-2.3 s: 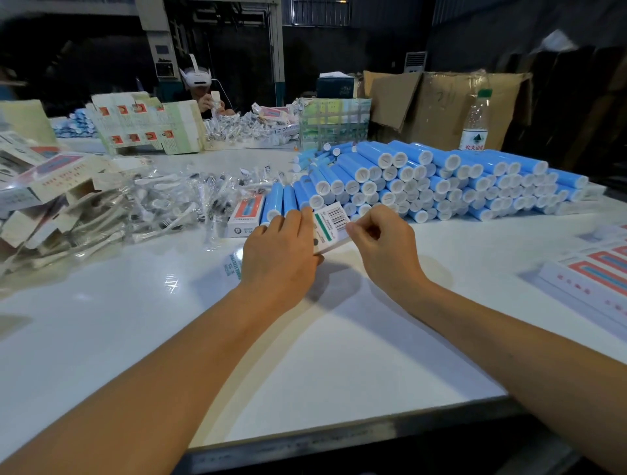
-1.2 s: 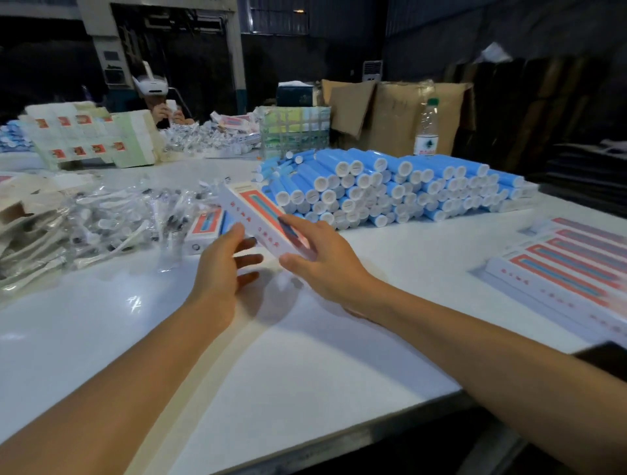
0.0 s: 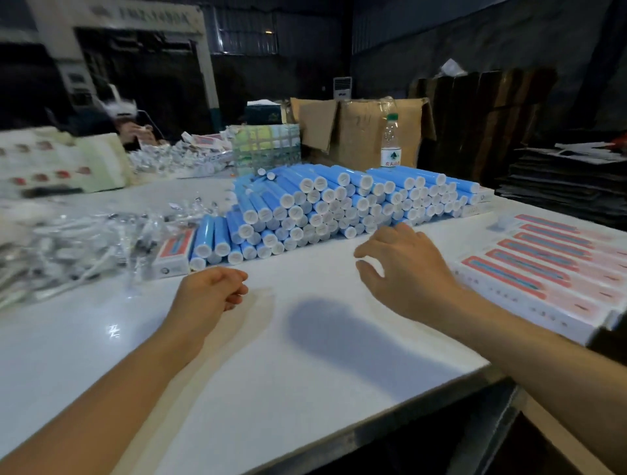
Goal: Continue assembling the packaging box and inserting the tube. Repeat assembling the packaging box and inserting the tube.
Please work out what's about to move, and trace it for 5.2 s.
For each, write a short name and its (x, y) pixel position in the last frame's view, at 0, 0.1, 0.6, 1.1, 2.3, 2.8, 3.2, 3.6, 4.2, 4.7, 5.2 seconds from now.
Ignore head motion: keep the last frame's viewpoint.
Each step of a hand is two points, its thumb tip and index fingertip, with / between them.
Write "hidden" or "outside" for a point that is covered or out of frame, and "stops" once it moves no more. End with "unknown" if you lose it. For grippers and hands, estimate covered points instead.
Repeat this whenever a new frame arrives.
white and pink toothbrush box: hidden hidden hidden hidden (175, 298) (239, 327) (256, 315) (206, 282) (199, 303) (204, 303) (204, 290)
left hand: (236, 277)/(246, 277) (237, 279)/(248, 279) (249, 284)/(252, 293) unknown
right hand: (356, 256)/(352, 248) (305, 253)/(306, 259) (252, 280)/(260, 287) unknown

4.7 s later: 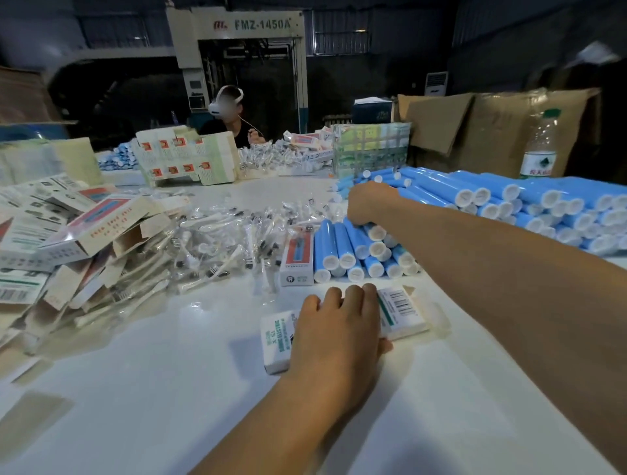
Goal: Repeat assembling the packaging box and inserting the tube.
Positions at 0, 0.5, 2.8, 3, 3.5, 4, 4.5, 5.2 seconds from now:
white and pink toothbrush box: (343, 328) (351, 316) hidden hidden (355, 329) (365, 325) (358, 318) (352, 319)
left hand: (390, 327)/(370, 273) (402, 312)/(373, 251) unknown
right hand: (362, 213)/(362, 215) (489, 216)/(557, 166) unknown

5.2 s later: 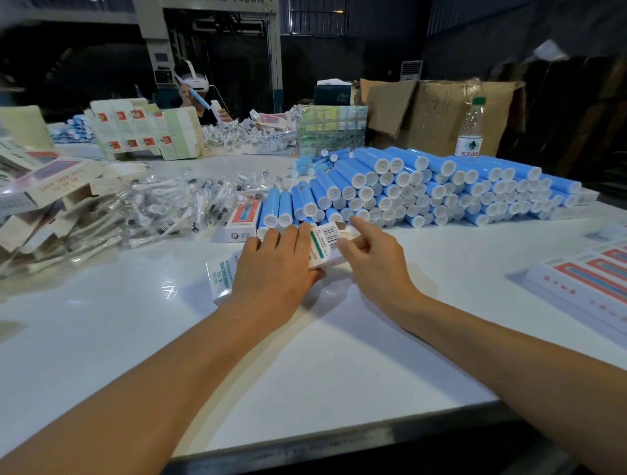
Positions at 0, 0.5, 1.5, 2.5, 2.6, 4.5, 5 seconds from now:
white and pink toothbrush box: (277, 261) (277, 259) (275, 265) (266, 266) (267, 266) (299, 233) outside
left hand: (323, 264)/(301, 214) (324, 259)/(300, 210) (325, 264)/(299, 218) (322, 261)/(296, 208) (323, 262)/(298, 209) (253, 212)/(270, 215) unknown
right hand: (342, 235)/(345, 210) (342, 229)/(343, 214) (344, 234)/(323, 236) (339, 233)/(342, 236) (339, 236)/(343, 241) (323, 248)/(314, 216) (581, 323)/(563, 296)

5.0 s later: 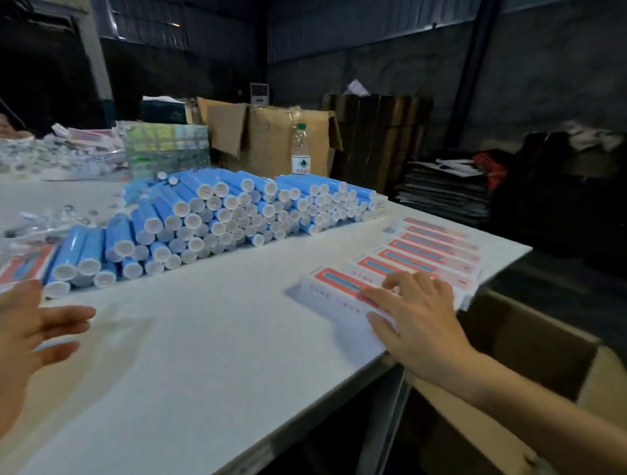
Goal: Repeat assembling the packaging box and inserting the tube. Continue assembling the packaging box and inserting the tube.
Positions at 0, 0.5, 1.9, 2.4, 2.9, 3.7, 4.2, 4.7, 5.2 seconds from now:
white and pink toothbrush box: (361, 300) (309, 275) stops
white and pink toothbrush box: hidden hidden hidden hidden (30, 365) (70, 333) (82, 341) (82, 335) (88, 333)
right hand: (368, 309)/(359, 288) (335, 262)/(334, 252) unknown

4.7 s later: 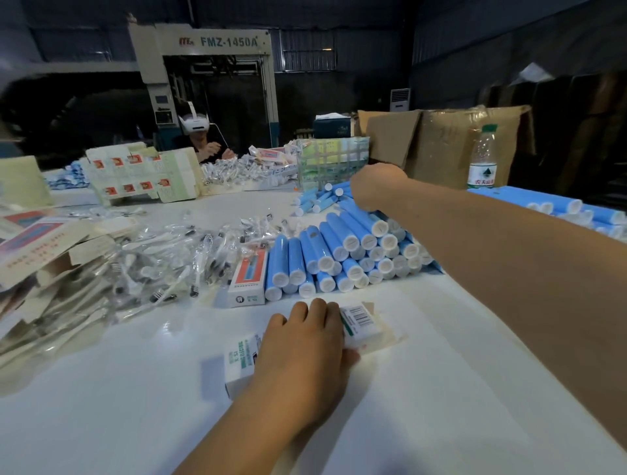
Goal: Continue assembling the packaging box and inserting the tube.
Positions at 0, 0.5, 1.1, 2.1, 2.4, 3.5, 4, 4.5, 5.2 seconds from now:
white and pink toothbrush box: (302, 348) (304, 346) (304, 333) (296, 336) (294, 337) hidden hidden hidden (306, 342)
blue tube-shaped toothbrush handle: hidden hidden (437, 244) (393, 283) hidden hidden hidden hidden hidden
left hand: (358, 338)/(339, 303) (356, 338)/(338, 296) (358, 319)/(333, 270) (349, 320)/(321, 269) (347, 320)/(317, 269) unknown
right hand: (374, 190)/(376, 201) (378, 197)/(378, 193) (435, 211)/(433, 219) (403, 263)/(423, 246) (400, 264)/(377, 285) unknown

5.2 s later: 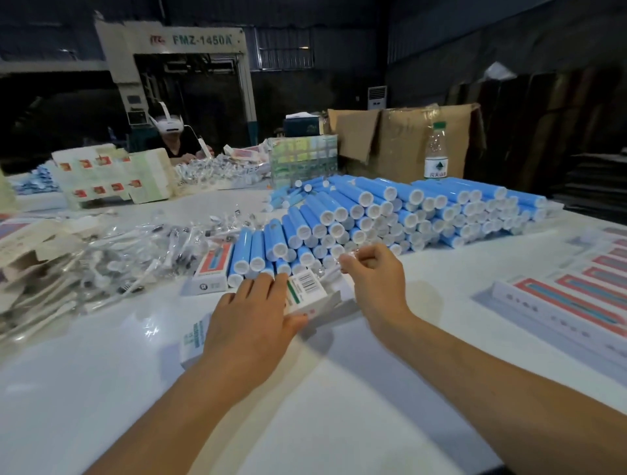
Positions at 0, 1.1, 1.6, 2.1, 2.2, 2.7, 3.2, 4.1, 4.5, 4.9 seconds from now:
white and pink toothbrush box: (257, 316) (243, 316) (249, 315) (252, 322) (252, 323) (258, 320) (250, 325) (254, 310) stops
left hand: (307, 301)/(287, 257) (292, 295)/(269, 261) (295, 298)/(276, 258) (305, 304)/(281, 265) (305, 302)/(281, 265) (304, 303)/(284, 262) (315, 310)/(288, 264) (296, 327)/(277, 277) (307, 309)/(283, 259) (298, 320)/(279, 272)
right hand: (340, 255)/(350, 258) (304, 280)/(300, 288) (306, 282)/(309, 252) (313, 282)/(301, 284) (312, 281)/(299, 285) (303, 287)/(301, 282) (306, 273)/(294, 279) (320, 276)/(300, 259) (318, 276)/(302, 258) (315, 280)/(301, 252)

